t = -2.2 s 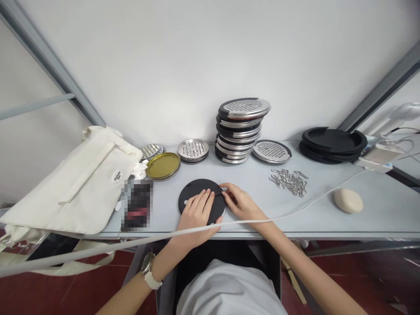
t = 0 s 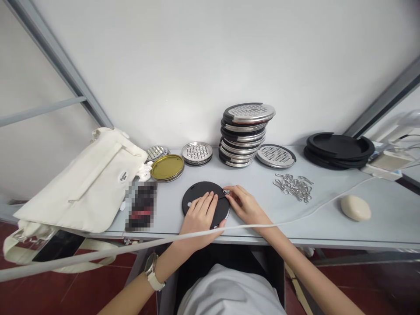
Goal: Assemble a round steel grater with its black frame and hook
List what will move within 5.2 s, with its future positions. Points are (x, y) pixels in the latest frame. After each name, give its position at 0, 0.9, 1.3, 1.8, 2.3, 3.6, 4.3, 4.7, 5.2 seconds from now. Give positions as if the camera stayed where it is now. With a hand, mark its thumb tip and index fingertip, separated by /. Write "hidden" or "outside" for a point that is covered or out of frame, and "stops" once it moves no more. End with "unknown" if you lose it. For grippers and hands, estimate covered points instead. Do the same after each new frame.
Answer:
right hand: (228, 196)/(223, 192) (228, 196)/(224, 194) (230, 194)/(224, 190) (228, 196)/(222, 192) (228, 197)/(223, 192) (229, 194)/(229, 198) (228, 191)/(224, 191) (227, 195)/(223, 192) (228, 195)/(221, 191)

